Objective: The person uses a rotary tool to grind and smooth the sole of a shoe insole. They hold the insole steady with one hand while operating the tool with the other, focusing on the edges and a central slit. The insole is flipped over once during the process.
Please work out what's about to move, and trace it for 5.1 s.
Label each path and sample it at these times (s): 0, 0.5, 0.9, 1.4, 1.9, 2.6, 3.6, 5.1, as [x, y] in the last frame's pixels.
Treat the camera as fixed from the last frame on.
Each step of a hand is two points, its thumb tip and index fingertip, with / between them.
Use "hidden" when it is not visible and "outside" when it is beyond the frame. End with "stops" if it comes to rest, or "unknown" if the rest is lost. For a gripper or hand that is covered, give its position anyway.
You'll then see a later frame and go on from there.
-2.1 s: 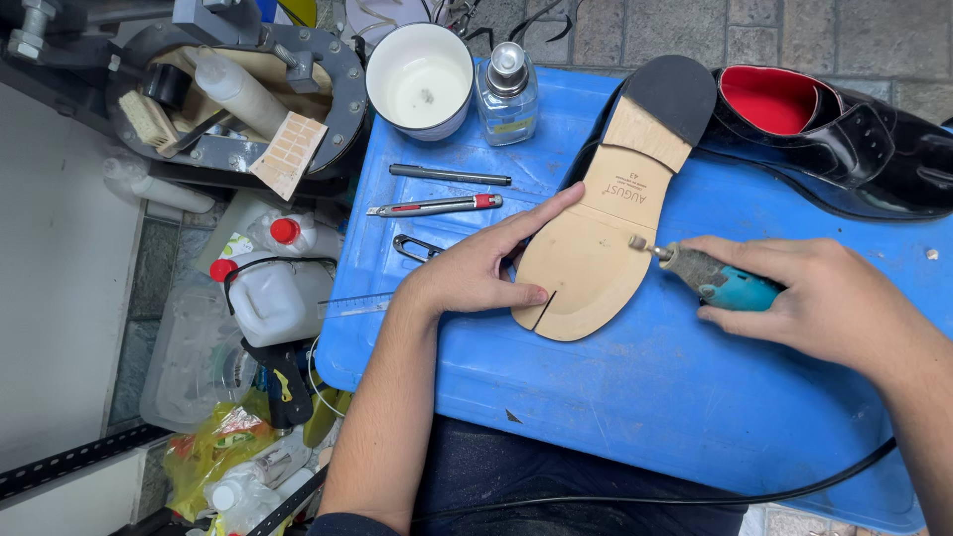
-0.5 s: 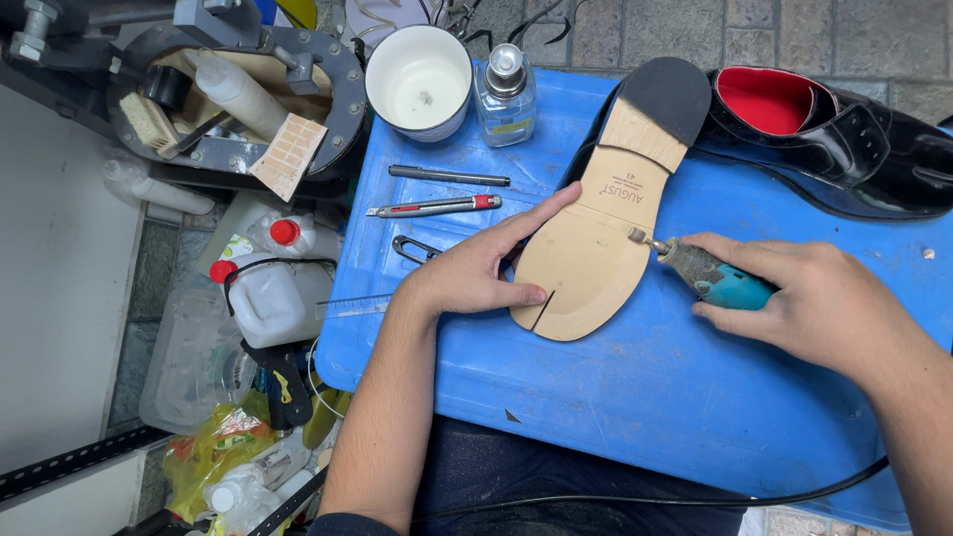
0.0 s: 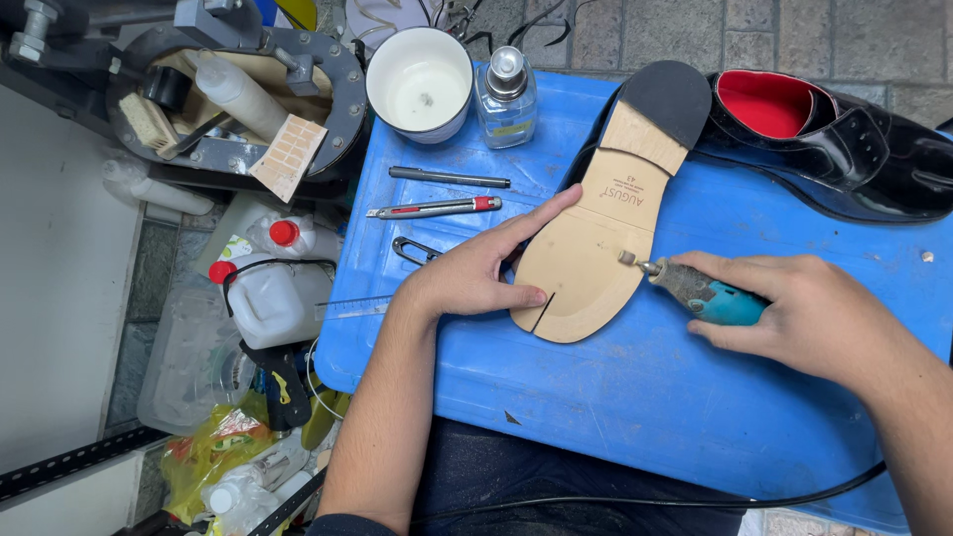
black split-toe shoe with tan sole: [616, 204] [617, 203] [617, 204] [615, 203] [617, 205] [618, 202] [638, 195] [632, 196]
teal Makita rotary tool: [724, 301] [723, 302] [713, 318] [717, 310] [709, 333] [719, 322] [755, 325] [738, 325]
left hand: [545, 306]/[576, 187] [545, 308]/[576, 188] [545, 307]/[575, 188] [543, 306]/[576, 188] [545, 305]/[576, 186] [545, 306]/[575, 189] [601, 280]/[598, 188] [591, 282]/[592, 184]
right hand: [689, 338]/[674, 262] [687, 330]/[680, 258] [684, 345]/[672, 277] [686, 334]/[673, 262] [681, 358]/[670, 292] [682, 339]/[679, 272] [721, 351]/[720, 281] [702, 344]/[699, 279]

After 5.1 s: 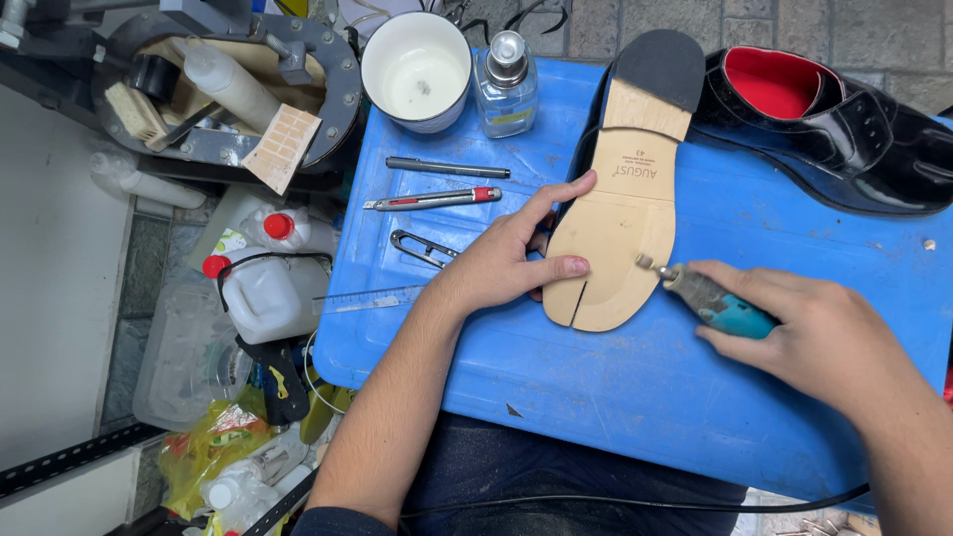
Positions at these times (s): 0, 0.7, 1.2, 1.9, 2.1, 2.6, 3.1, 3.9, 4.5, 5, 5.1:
teal Makita rotary tool: [736, 314] [742, 310] [731, 320] [745, 321] [733, 338] [747, 323] [735, 346] [750, 337] [746, 344] [750, 339] [738, 354]
left hand: [589, 272]/[589, 173] [590, 273]/[590, 173] [590, 273]/[589, 175] [603, 266]/[591, 171] [600, 266]/[585, 173] [601, 251]/[583, 166] [603, 248]/[585, 165] [606, 249]/[584, 165] [610, 247]/[578, 162] [617, 253]/[582, 163] [619, 253]/[584, 163]
right hand: [700, 334]/[696, 268] [708, 333]/[700, 269] [701, 348]/[691, 285] [706, 341]/[709, 272] [700, 363]/[693, 294] [719, 344]/[713, 273] [702, 369]/[697, 300] [711, 356]/[719, 287] [705, 356]/[715, 288] [708, 357]/[720, 285] [708, 379]/[704, 308]

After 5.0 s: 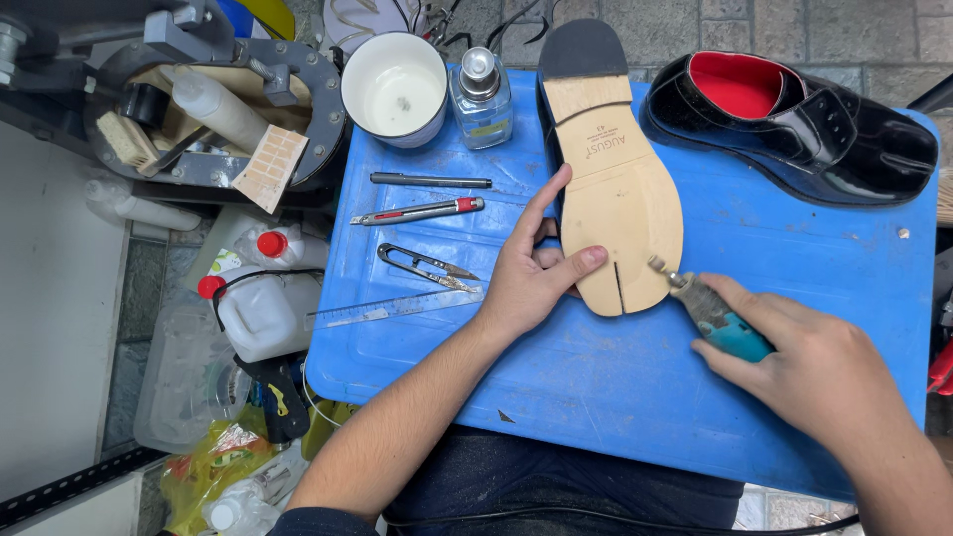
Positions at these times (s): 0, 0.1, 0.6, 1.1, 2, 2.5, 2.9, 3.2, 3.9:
teal Makita rotary tool: [733, 333] [723, 349] [741, 323] [733, 329] [743, 311] [742, 306] [740, 306] [741, 308] [722, 346]
right hand: [694, 353]/[702, 282] [695, 374]/[689, 305] [714, 344]/[712, 270] [706, 352]/[704, 284] [718, 331]/[720, 258] [719, 327]/[712, 255] [714, 329]/[707, 256] [718, 331]/[714, 258] [686, 362]/[692, 286]

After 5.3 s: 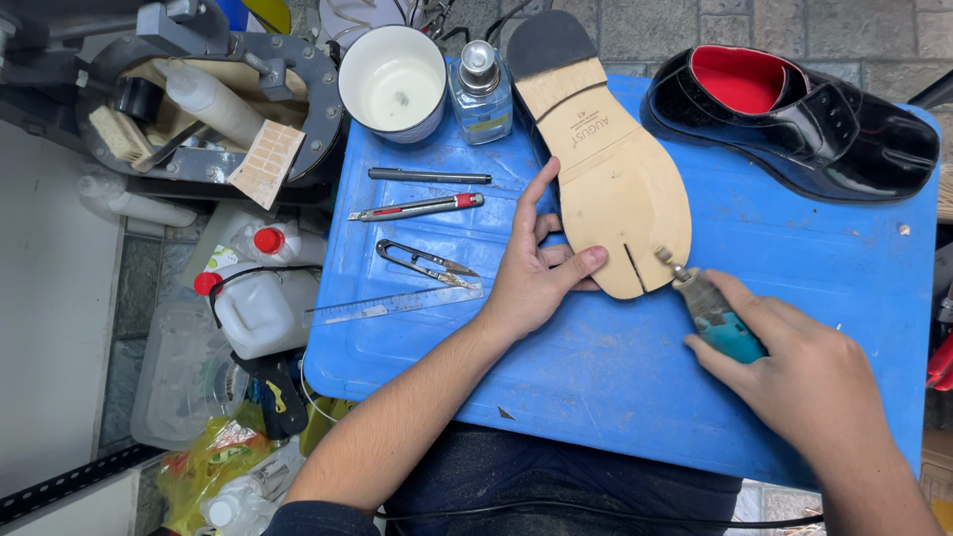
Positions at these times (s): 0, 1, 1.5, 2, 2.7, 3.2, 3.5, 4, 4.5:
black split-toe shoe with tan sole: [600, 158] [600, 158] [601, 154] [600, 156] [600, 160] [631, 162] [631, 157] [635, 164] [698, 174]
teal Makita rotary tool: [727, 332] [709, 342] [720, 335] [719, 331] [699, 348] [758, 296] [767, 295] [868, 288] [899, 282]
left hand: [602, 253]/[547, 162] [604, 254]/[548, 160] [604, 252]/[548, 161] [604, 253]/[549, 163] [603, 254]/[548, 164] [634, 267]/[597, 162] [630, 200]/[703, 157] [611, 209]/[705, 140] [706, 238]/[721, 70]
right hand: [692, 345]/[711, 272] [671, 353]/[695, 279] [679, 353]/[708, 281] [676, 348]/[708, 274] [664, 361]/[685, 287] [758, 278]/[725, 231] [773, 279]/[735, 232] [914, 288]/[867, 232] outside/[917, 219]

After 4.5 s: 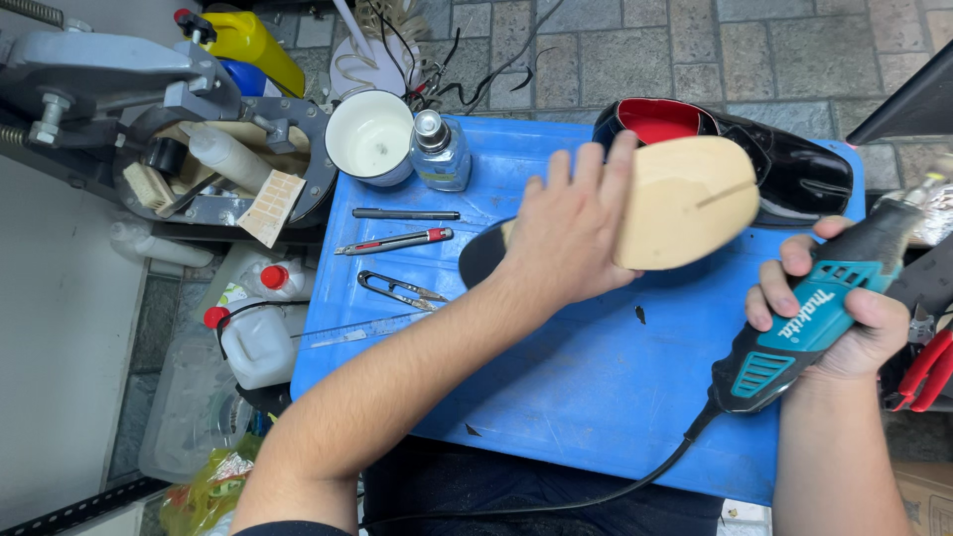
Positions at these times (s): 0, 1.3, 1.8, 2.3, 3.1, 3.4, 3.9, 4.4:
black split-toe shoe with tan sole: [618, 213] [515, 270] [505, 273] [515, 259] stops
teal Makita rotary tool: [816, 310] [747, 353] [743, 344] [752, 358] [759, 344] [755, 348] [755, 345] [751, 351]
left hand: [634, 270]/[623, 125] [519, 331]/[524, 206] [553, 330]/[545, 194] [546, 336]/[559, 186] [544, 337]/[566, 185] [546, 346]/[565, 186] [543, 361]/[564, 187] [541, 361]/[564, 188]
right hand: [863, 305]/[829, 251] [700, 367]/[705, 305] [690, 351]/[710, 298] [698, 380]/[703, 304] [708, 373]/[701, 301] [708, 378]/[698, 305] [704, 375]/[697, 303] [707, 380]/[698, 314]

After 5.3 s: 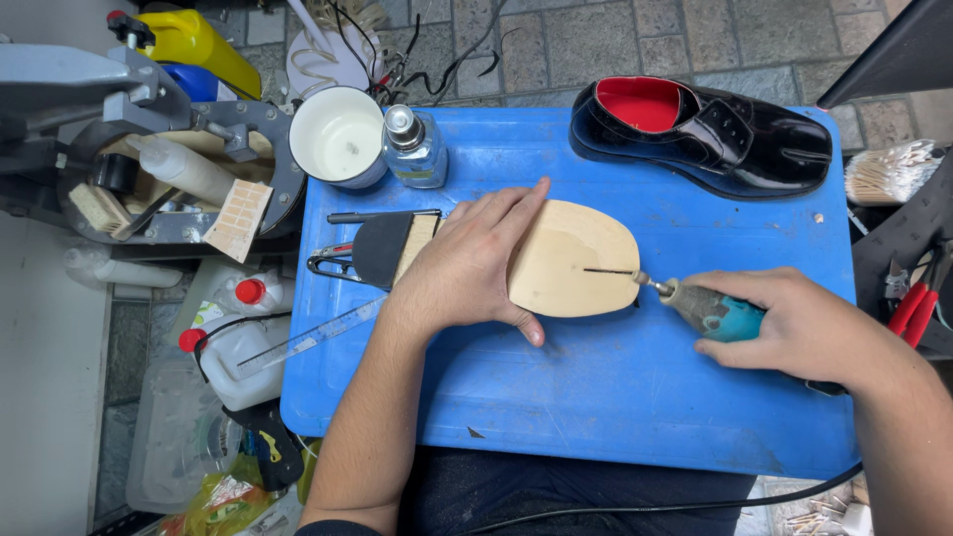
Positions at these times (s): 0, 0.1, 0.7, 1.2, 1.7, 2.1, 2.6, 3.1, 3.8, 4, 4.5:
teal Makita rotary tool: [740, 320] [736, 332] [734, 335] [732, 334] [729, 336] [731, 344] [739, 333] [725, 340] [716, 320] [694, 322] [685, 332]
left hand: [535, 357]/[541, 180] [532, 359]/[541, 179] [532, 359]/[539, 177] [532, 357]/[536, 174] [531, 357]/[535, 174] [534, 355]/[535, 170] [533, 351]/[532, 167] [534, 351]/[531, 166] [524, 319]/[488, 184] [516, 309]/[478, 183] [513, 311]/[480, 191]
right hand: [700, 353]/[685, 292] [701, 370]/[669, 303] [689, 368]/[674, 305] [685, 365]/[675, 297] [682, 369]/[674, 297] [686, 376]/[672, 309] [696, 365]/[686, 297] [679, 369]/[666, 301] [667, 315]/[685, 266] [654, 306]/[655, 271] [662, 307]/[654, 274]

